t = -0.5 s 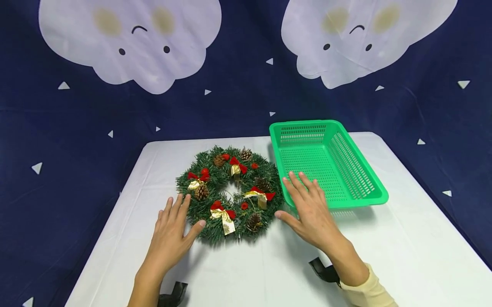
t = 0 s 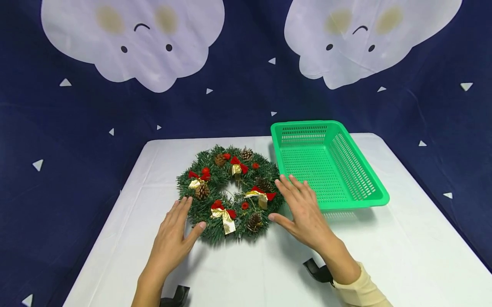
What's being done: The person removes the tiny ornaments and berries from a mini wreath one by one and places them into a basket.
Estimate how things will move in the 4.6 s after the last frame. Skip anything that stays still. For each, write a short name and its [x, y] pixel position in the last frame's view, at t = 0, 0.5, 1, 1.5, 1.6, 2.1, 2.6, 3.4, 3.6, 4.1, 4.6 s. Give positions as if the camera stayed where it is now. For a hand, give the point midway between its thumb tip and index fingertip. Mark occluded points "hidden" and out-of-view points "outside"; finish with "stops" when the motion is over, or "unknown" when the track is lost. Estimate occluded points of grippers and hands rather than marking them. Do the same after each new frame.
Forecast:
left hand: [198, 211] [199, 212] [201, 214] [199, 209] [200, 208] [211, 213] stops
right hand: [273, 200] [269, 200] [260, 205] [252, 214] [251, 217] unknown

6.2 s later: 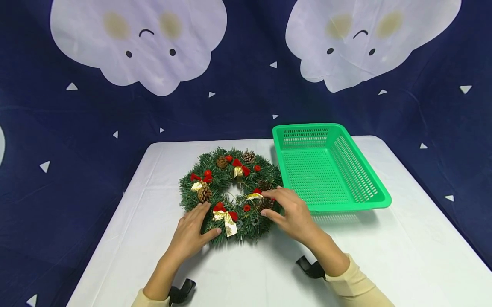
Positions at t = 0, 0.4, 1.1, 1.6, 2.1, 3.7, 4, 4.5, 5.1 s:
white-tipped brown pine cone: [267, 204] [276, 196] [291, 187] [302, 184] [310, 184] [324, 184] [323, 183] [323, 183] [330, 194]
right hand: [263, 205] [273, 197] [290, 187] [302, 184] [311, 182] [326, 179] [324, 178] stops

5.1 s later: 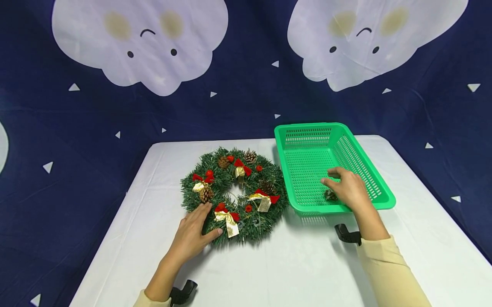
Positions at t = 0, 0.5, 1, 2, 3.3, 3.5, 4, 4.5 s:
dark brown pine cone: [267, 187] [267, 187] [267, 187] [267, 187] [264, 184] [264, 184] [270, 178] [282, 171]
right hand: [326, 175] [308, 175] [291, 178] [263, 182] [262, 184] [262, 183] [264, 177] [279, 169]

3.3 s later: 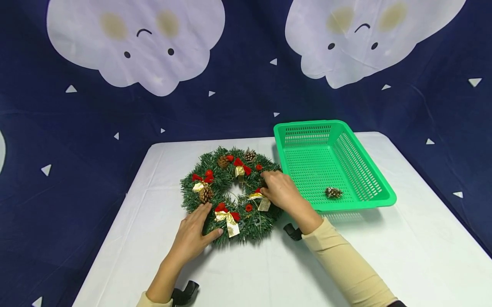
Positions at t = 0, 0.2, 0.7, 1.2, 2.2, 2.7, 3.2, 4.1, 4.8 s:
dark brown pine cone: [264, 183] [264, 183] [270, 177] [282, 170] [309, 168] [313, 172] [315, 173] [300, 197] [300, 197]
right hand: [262, 183] [262, 182] [264, 176] [279, 168] [308, 163] [312, 166] [314, 168] [313, 171] [297, 164]

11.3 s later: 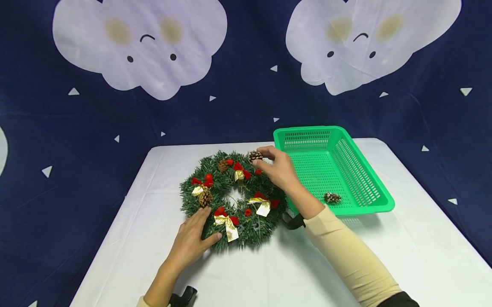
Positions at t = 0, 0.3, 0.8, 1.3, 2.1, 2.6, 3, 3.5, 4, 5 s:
white-tipped brown pine cone: [256, 157] [265, 160] [281, 162] [296, 164] [307, 170] [309, 174] [310, 194] stops
right hand: [256, 156] [265, 160] [282, 162] [297, 163] [308, 168] [309, 172] [310, 171] [306, 167] [288, 162] [248, 153]

